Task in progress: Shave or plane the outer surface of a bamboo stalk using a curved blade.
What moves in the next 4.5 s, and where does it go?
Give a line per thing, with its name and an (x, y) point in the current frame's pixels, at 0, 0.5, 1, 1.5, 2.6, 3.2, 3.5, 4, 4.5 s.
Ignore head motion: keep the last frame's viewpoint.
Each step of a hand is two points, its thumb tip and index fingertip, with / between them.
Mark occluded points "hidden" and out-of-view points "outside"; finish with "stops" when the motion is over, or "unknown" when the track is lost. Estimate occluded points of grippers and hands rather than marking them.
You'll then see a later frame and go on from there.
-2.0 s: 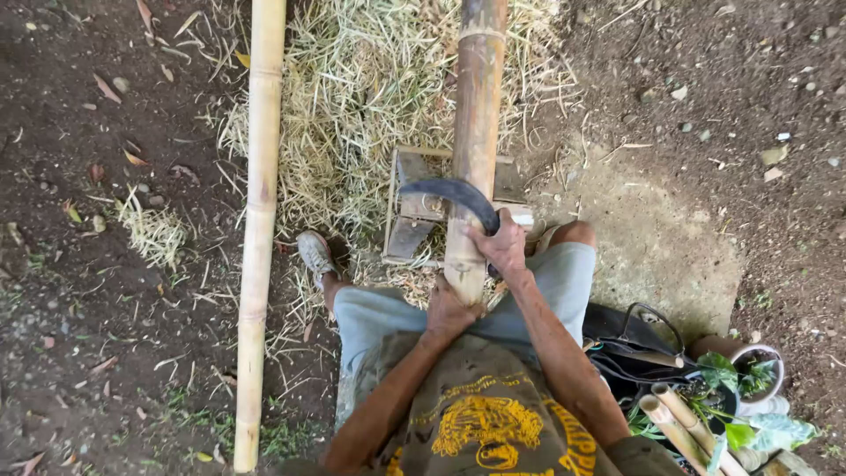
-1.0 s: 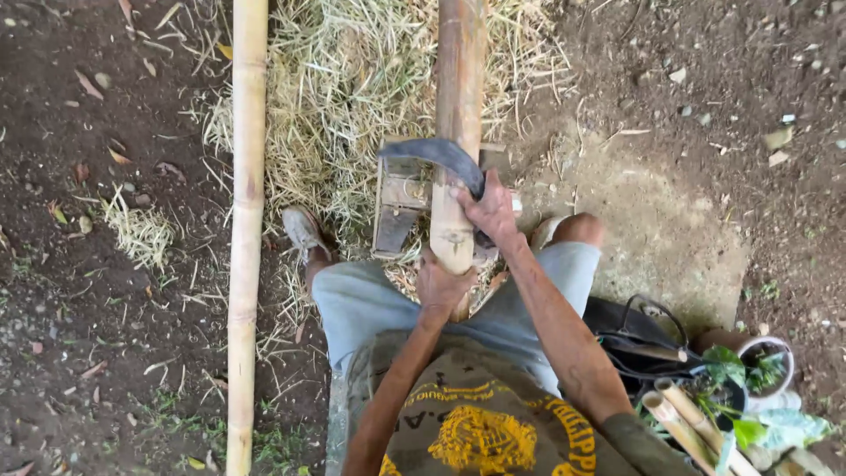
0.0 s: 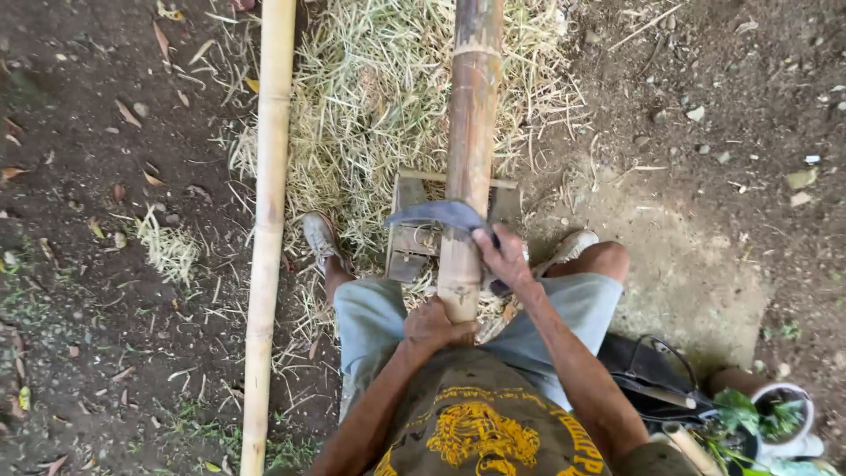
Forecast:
curved sickle blade: (460, 214) (471, 161) (468, 122) (470, 145) (471, 145) (475, 140) (471, 207) (468, 168) (468, 131)
thick brown partly shaved bamboo stalk: (471, 159) (456, 145) stops
left hand: (475, 327)/(438, 304) (445, 172)/(438, 154) (443, 130)/(436, 118) (444, 152)/(435, 146) (447, 151)/(439, 146) (450, 150)/(443, 142) (447, 209)/(441, 199) (445, 175)/(440, 167) (441, 136)/(437, 128)
right hand: (470, 235)/(480, 234) (487, 175)/(498, 168) (479, 136)/(500, 134) (477, 157)/(500, 157) (476, 159)/(498, 155) (476, 148)/(501, 144) (476, 213)/(499, 207) (469, 179)/(493, 167) (472, 137)/(494, 132)

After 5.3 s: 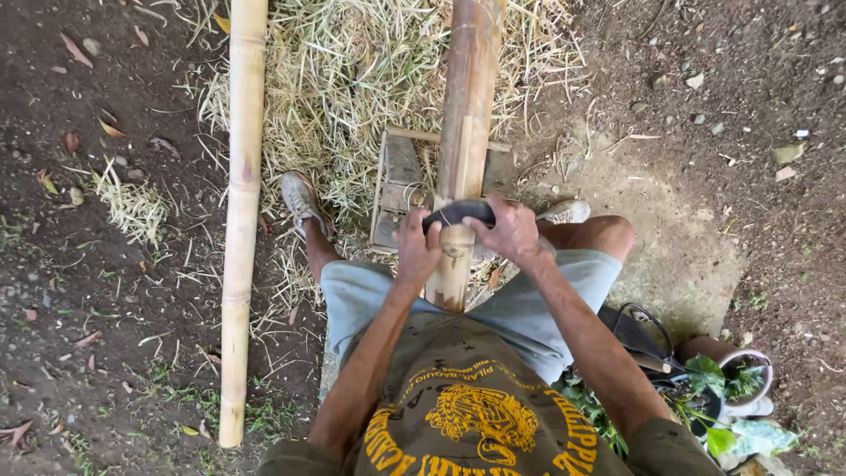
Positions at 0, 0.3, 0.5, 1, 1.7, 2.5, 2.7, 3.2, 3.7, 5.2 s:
curved sickle blade: (464, 210) (470, 151) (471, 125) (468, 123) (469, 154) (466, 113) (462, 154) (462, 196) (461, 105) (476, 130)
left hand: (435, 226)/(429, 217) (442, 160)/(435, 158) (442, 133)/(434, 130) (440, 129)/(433, 122) (432, 166)/(426, 158) (432, 127)/(419, 118) (429, 166)/(415, 159) (429, 213)/(416, 208) (429, 122)/(415, 118) (441, 138)/(431, 132)
right hand: (465, 225)/(475, 205) (473, 162)/(499, 151) (472, 134)/(502, 127) (470, 129)/(498, 125) (482, 168)/(493, 152) (476, 128)/(493, 115) (473, 163)/(489, 155) (471, 207)/(484, 190) (471, 121)/(487, 111) (482, 143)/(498, 121)

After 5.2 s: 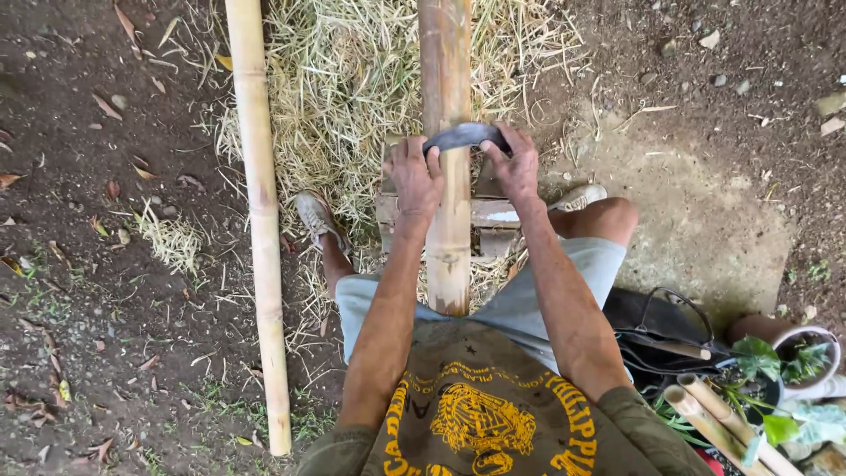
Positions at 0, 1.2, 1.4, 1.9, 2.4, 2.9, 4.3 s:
curved sickle blade: (471, 134) (470, 173) (469, 179) (471, 245) (458, 206) (465, 169) (465, 116)
left hand: (435, 147)/(425, 142) (436, 199)/(427, 197) (434, 204)/(425, 201) (438, 259)/(432, 256) (429, 213)/(424, 210) (436, 166)/(428, 158) (438, 125)/(430, 121)
right hand: (479, 147)/(493, 121) (482, 183)/(488, 160) (482, 188)/(489, 164) (487, 254)/(504, 238) (472, 213)/(489, 211) (476, 182)/(492, 181) (467, 128)/(502, 122)

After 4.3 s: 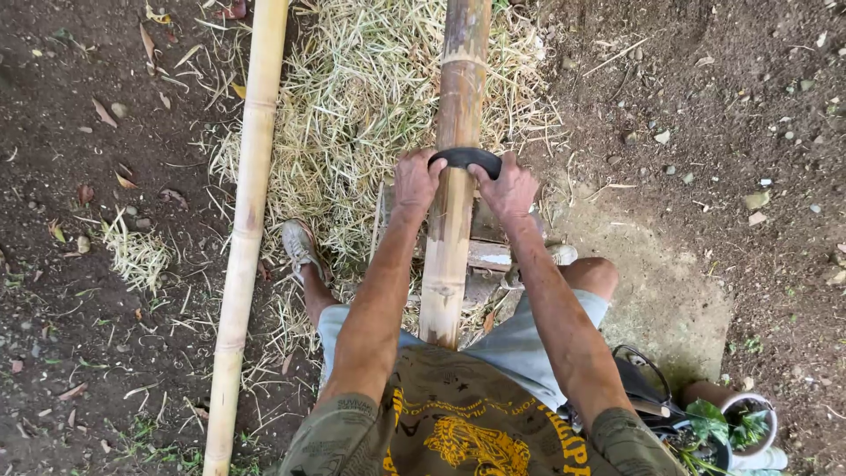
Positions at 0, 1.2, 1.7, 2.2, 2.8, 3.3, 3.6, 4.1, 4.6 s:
curved sickle blade: (469, 157) (467, 158) (467, 220) (471, 204) (471, 170) (470, 245) (478, 246) (461, 256) (464, 263)
thick brown partly shaved bamboo stalk: (453, 177) (453, 177) (453, 177) (453, 177) (453, 177) (453, 177) (453, 177) (468, 199) (471, 198)
left hand: (444, 161)/(437, 158) (440, 160)/(435, 155) (438, 220)/(435, 212) (442, 211)/(437, 212) (441, 173)/(437, 163) (439, 255)/(433, 252) (439, 296)/(420, 280) (464, 335)/(463, 315) (475, 337)/(435, 320)
right hand: (471, 168)/(501, 167) (470, 167)/(499, 164) (470, 228)/(493, 223) (476, 210)/(498, 207) (474, 180)/(501, 177) (470, 254)/(497, 246) (481, 258)/(505, 261) (465, 267)/(481, 257) (467, 271)/(479, 257)

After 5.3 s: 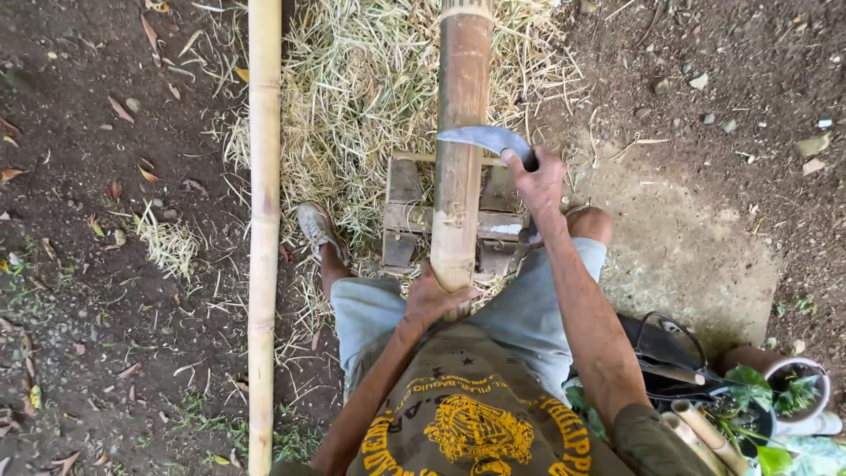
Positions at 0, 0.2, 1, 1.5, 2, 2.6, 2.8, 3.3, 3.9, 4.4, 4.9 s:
curved sickle blade: (500, 139) (483, 154) (465, 178) (493, 139) (482, 139) (481, 130) (480, 147) (491, 219) (473, 213) (462, 211) (460, 198)
left hand: (476, 294)/(433, 267) (477, 317)/(433, 282) (470, 333)/(432, 296) (457, 316)/(425, 298) (444, 149)/(435, 128) (447, 140)/(446, 124) (444, 160)/(443, 145) (451, 262)/(433, 238) (472, 329)/(433, 301) (471, 316)/(436, 292) (477, 296)/(443, 268)
right hand: (505, 154)/(528, 169) (492, 168)/(495, 168) (471, 191)/(472, 194) (500, 155)/(515, 173) (480, 152)/(505, 153) (475, 142)/(501, 140) (473, 159)/(497, 153) (496, 227)/(513, 228) (482, 225)/(478, 214) (467, 221)/(477, 191) (462, 210)/(471, 205)

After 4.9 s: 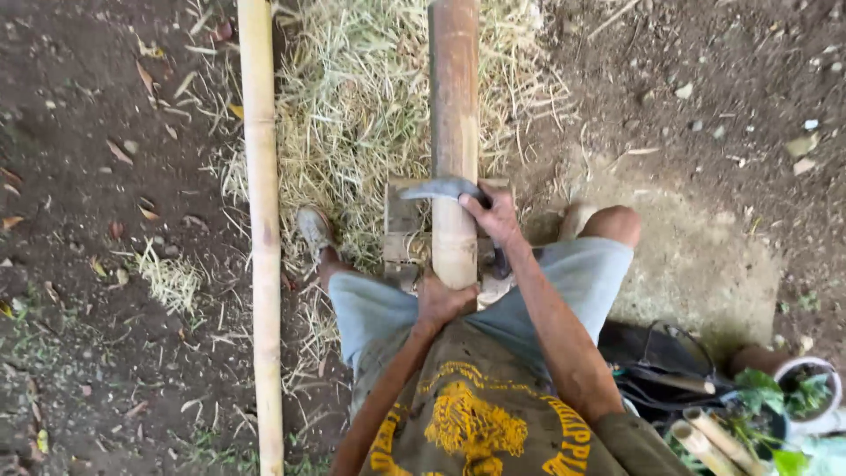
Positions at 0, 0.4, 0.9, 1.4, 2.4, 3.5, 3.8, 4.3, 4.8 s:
curved sickle blade: (457, 188) (479, 160) (479, 103) (479, 119) (486, 154) (485, 92) (483, 145) (486, 210) (479, 104)
left hand: (476, 283)/(442, 257) (471, 286)/(437, 280) (444, 110)/(437, 88) (444, 127)/(438, 124) (451, 162)/(449, 148) (452, 92)/(452, 88) (448, 144)/(447, 141) (451, 225)/(448, 217) (448, 112)/(447, 110)
right hand: (460, 199)/(468, 195) (484, 173)/(494, 155) (477, 118)/(502, 119) (478, 127)/(501, 124) (482, 165)/(503, 165) (477, 102)/(507, 106) (475, 152)/(502, 151) (483, 220)/(506, 212) (474, 116)/(504, 119)

